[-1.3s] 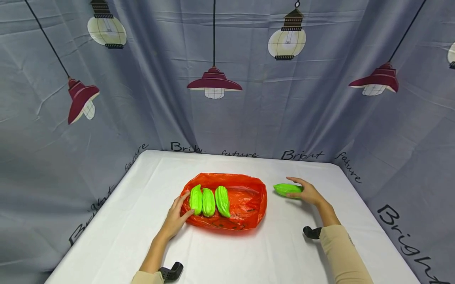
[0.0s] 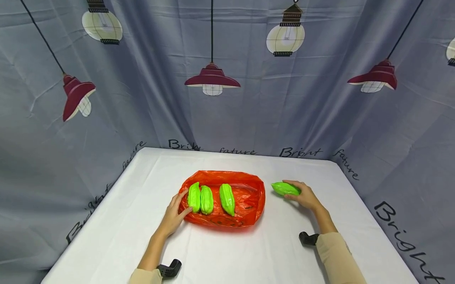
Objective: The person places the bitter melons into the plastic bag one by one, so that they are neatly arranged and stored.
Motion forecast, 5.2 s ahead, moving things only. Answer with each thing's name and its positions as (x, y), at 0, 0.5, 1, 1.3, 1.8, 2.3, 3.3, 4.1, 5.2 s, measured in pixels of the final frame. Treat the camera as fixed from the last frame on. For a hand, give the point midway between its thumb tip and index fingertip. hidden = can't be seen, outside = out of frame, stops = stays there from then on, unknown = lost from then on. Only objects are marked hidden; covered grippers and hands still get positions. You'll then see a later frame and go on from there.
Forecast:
green bitter melon: (286, 189) (282, 185) (280, 180) (278, 177) (264, 176) (249, 181) (239, 189) (238, 193) (232, 197)
right hand: (289, 189) (285, 184) (283, 180) (281, 178) (268, 177) (253, 182) (244, 187) (242, 190) (236, 194)

